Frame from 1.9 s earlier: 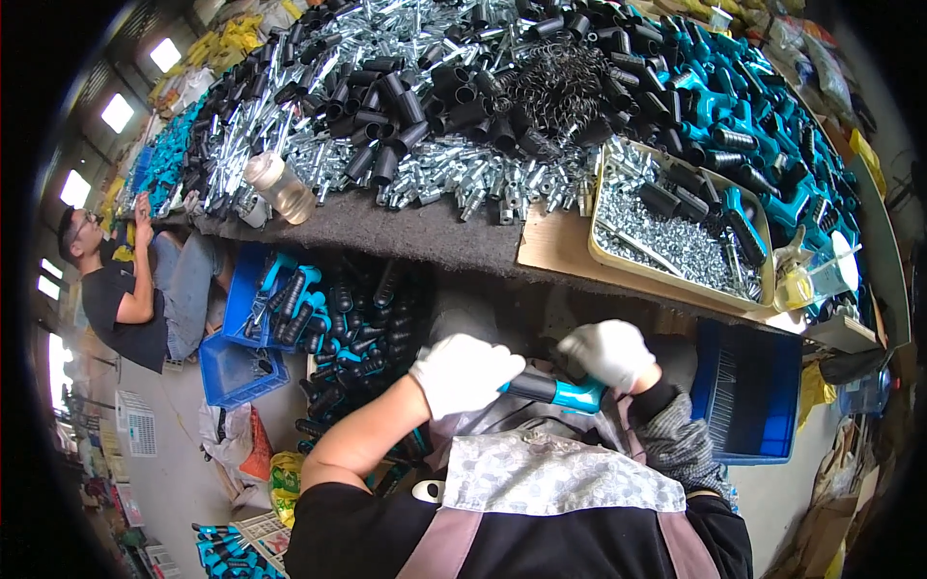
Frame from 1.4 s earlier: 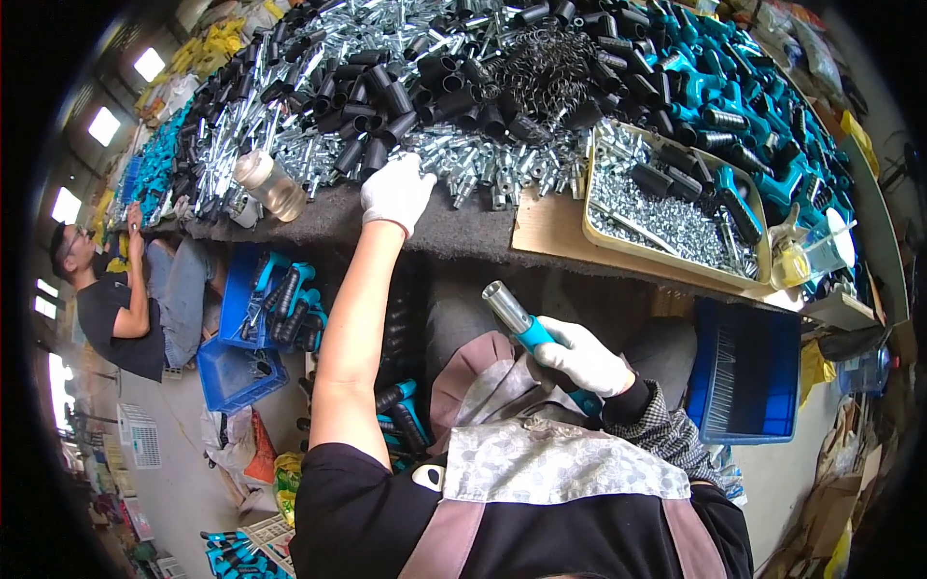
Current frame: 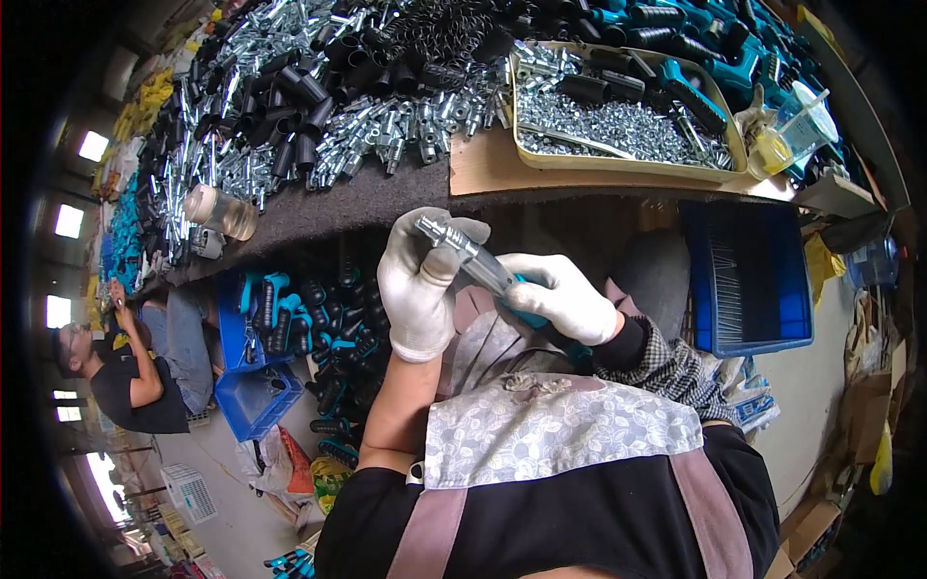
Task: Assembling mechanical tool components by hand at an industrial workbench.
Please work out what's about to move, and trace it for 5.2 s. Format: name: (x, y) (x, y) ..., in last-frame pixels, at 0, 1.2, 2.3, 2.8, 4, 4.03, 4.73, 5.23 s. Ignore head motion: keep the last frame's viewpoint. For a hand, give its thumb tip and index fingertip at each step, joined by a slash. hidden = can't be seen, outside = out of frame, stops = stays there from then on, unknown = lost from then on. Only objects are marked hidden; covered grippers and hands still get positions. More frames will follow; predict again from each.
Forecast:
teal and black pistol-grip tool: (519, 297) (538, 320) (529, 316) (544, 318) (525, 309) (528, 312) (545, 286) hidden
small silver metal nozzle: (432, 229) (476, 280) hidden hidden hidden hidden hidden hidden
left hand: (448, 264)/(443, 218) (492, 306)/(495, 266) (473, 330)/(474, 318) (472, 320)/(472, 300) (524, 311)/(519, 285) (520, 317)/(516, 292) (547, 299)/(534, 281) (537, 298)/(532, 294)
right hand: (506, 298)/(476, 286) (536, 316)/(532, 307) (532, 322)/(519, 304) (525, 332)/(516, 303) (540, 270)/(537, 265) (529, 284)/(525, 277) (511, 274)/(509, 262) (520, 263)/(525, 263)

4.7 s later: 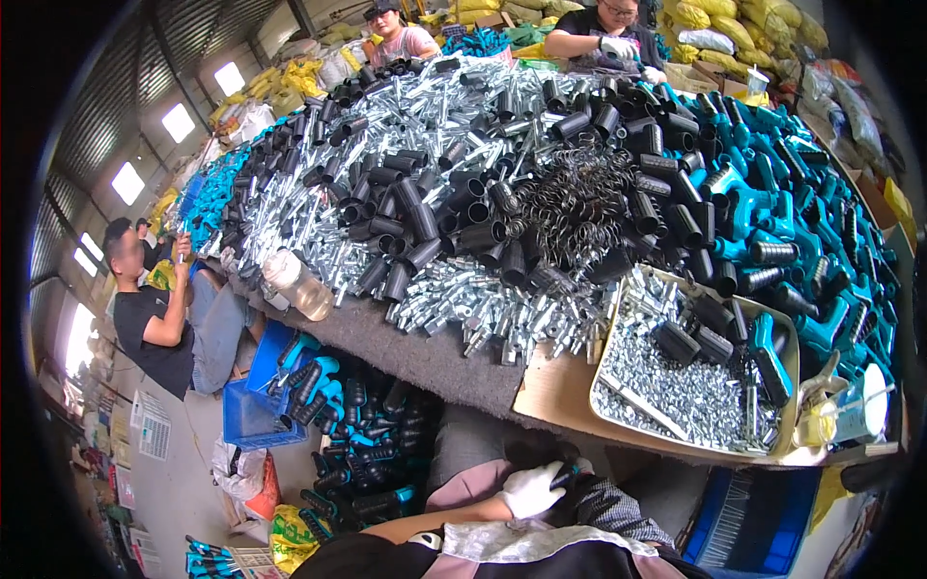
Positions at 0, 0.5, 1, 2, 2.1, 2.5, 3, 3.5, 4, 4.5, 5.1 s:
teal and black pistol-grip tool: (568, 472) hidden hidden (347, 419) (344, 423) (322, 403) (356, 358) hidden hidden hidden hidden
left hand: (563, 490)/(559, 469) (556, 480)/(554, 473) (564, 478)/(562, 465) (354, 442)/(333, 409) (347, 448)/(325, 414) (327, 424)/(306, 397) (363, 370)/(347, 347) (378, 385)/(366, 367) (472, 203)/(469, 190) (500, 167)/(484, 155) (459, 134)/(446, 128)
right hand: (543, 446)/(546, 434) (554, 444)/(559, 444) (578, 431)/(578, 424) (599, 458)/(594, 454) (602, 459)/(596, 454) (596, 457)/(588, 455) (602, 461)/(596, 457) (586, 463)/(578, 459) (503, 403)/(497, 390) (492, 405)/(489, 390) (493, 405)/(490, 393)

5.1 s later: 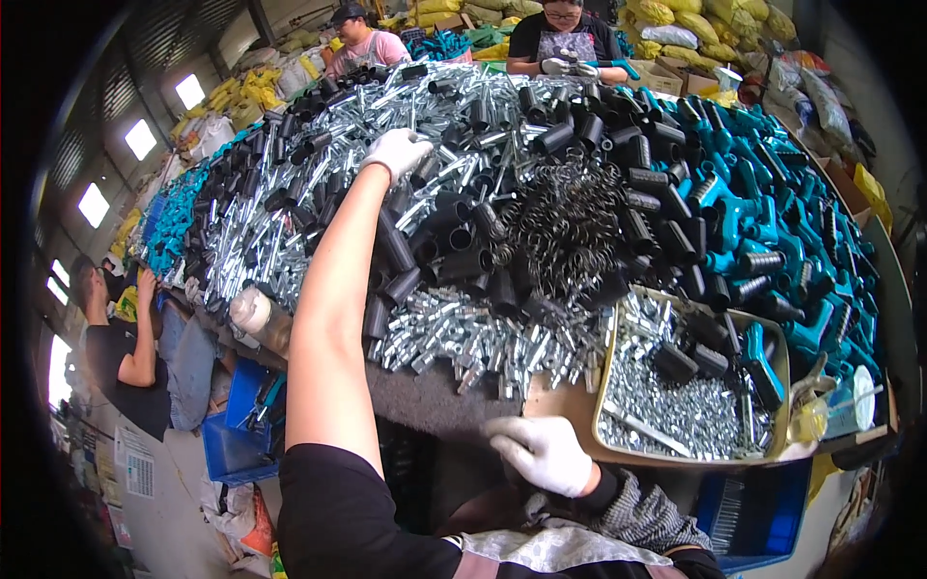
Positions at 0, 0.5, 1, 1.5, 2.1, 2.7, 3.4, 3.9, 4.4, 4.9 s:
silver metal barrel tube: hidden hidden hidden hidden (549, 405) (508, 404) (605, 490) (583, 506) (519, 516) (508, 521)
short silver metal sleeve: hidden hidden hidden hidden hidden hidden (476, 415) (528, 498) hidden hidden
left hand: (430, 148)/(415, 141) (473, 130)/(445, 115) (453, 165)/(449, 159) (487, 133)/(483, 127) (552, 414)/(563, 398) (507, 416)/(505, 383) (486, 421)/(482, 390) (525, 509)/(538, 483) (544, 533)/(541, 504) (516, 550)/(531, 516)
right hand: (495, 443)/(489, 430) (498, 454)/(488, 441) (496, 441)/(488, 428) (503, 426)/(494, 416) (542, 445)/(547, 440) (529, 434)/(538, 417) (570, 498)/(580, 479) (548, 517)/(546, 488) (515, 559)/(508, 510) (569, 443)/(564, 414)

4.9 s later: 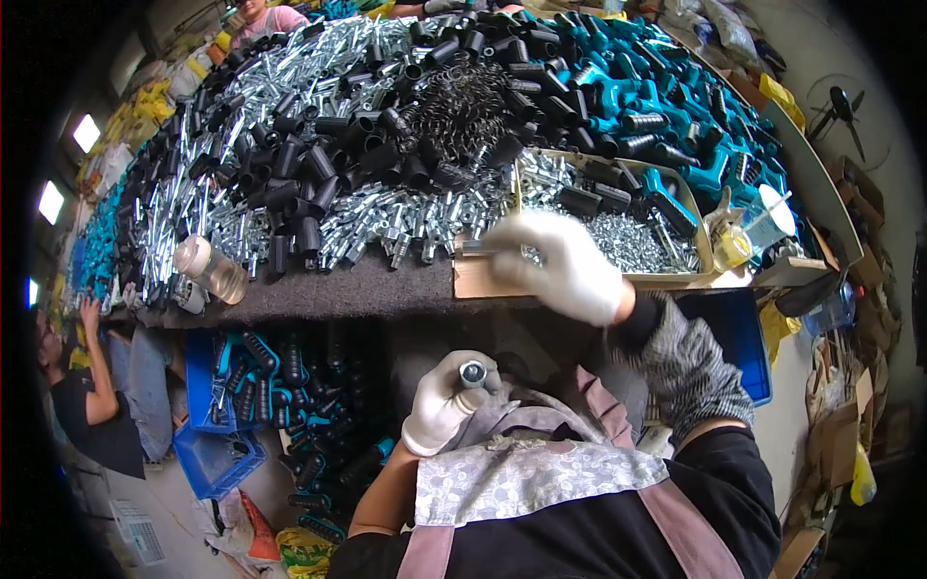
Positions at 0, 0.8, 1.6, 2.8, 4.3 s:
silver metal barrel tube: (472, 373) (448, 338) (518, 342) (544, 385) (479, 348)
coil spring: hidden hidden (561, 347) (564, 374) (492, 325)
left hand: (490, 397)/(493, 368) (449, 340)/(432, 318) (495, 345)/(476, 312) (539, 395)/(541, 374) (487, 367)/(477, 341)
right hand: (503, 259)/(491, 239) (616, 56)/(604, 54) (594, 342)/(562, 337) (673, 337)/(670, 330) (538, 389)/(534, 369)

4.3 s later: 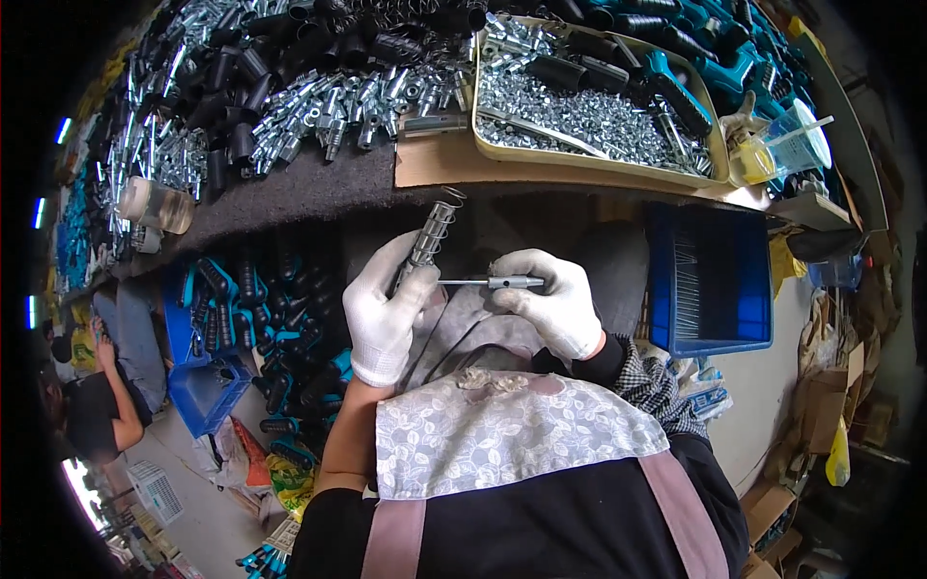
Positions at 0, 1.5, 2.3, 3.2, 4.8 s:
silver metal barrel tube: (423, 249) (468, 301) (474, 302) (479, 303) (438, 247)
coil spring: (439, 220) (505, 289) (504, 286) (506, 289) (462, 230)
thin metal pin with cylindrical head: (495, 282) (564, 265) (535, 271) hidden hidden
left hand: (431, 272)/(423, 241) (468, 320)/(463, 289) (470, 321)/(467, 294) (478, 315)/(475, 290) (434, 265)/(428, 242)
right hand: (496, 300)/(493, 275) (570, 280)/(563, 263) (570, 252)/(518, 243) (536, 258)/(494, 257) outside

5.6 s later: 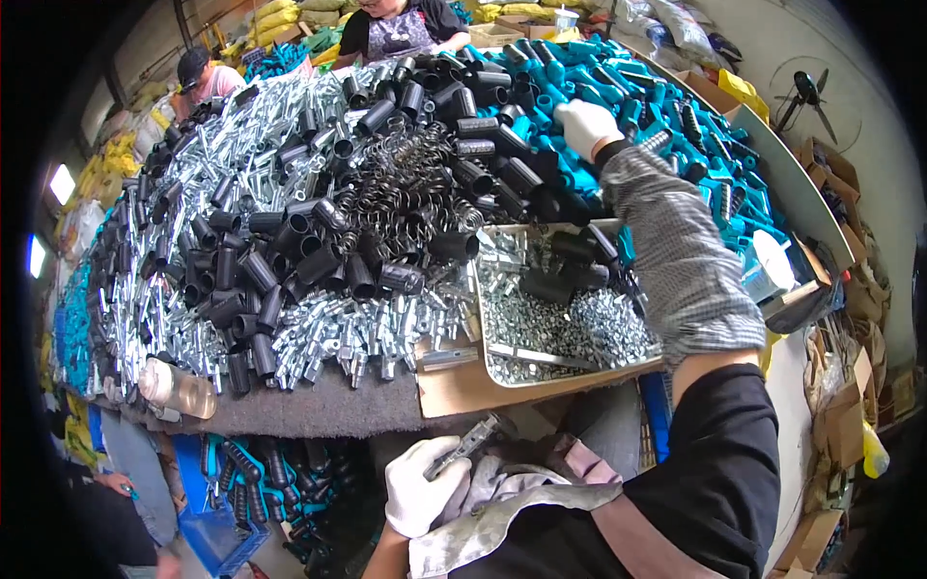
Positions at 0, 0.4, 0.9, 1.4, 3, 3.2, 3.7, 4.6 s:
silver metal barrel tube: (463, 447) (494, 467) (496, 487) (502, 520) hidden hidden hidden hidden
coil spring: (484, 430) (516, 451) (522, 467) hidden hidden hidden hidden hidden
teal plastic tool housing: (568, 127) (626, 290) (588, 449) (541, 503) (539, 482) (516, 488) (512, 488) (527, 490)
black plastic end cap: hidden hidden hidden hidden (622, 270) (582, 383) (570, 419) (552, 469)
left hand: (467, 465)/(456, 446) (489, 488)/(479, 468) (498, 500)/(490, 481) (529, 529)/(522, 494) (533, 506)/(526, 471) (516, 506)/(508, 475) (520, 496)/(516, 468) (532, 507)/(533, 477)
right hand: (572, 130)/(568, 127) (631, 269)/(633, 206) (610, 456)/(590, 421) (559, 504)/(540, 479) (623, 283)/(616, 274) (578, 397)/(568, 385) (543, 482)/(539, 473) (541, 496)/(541, 475)

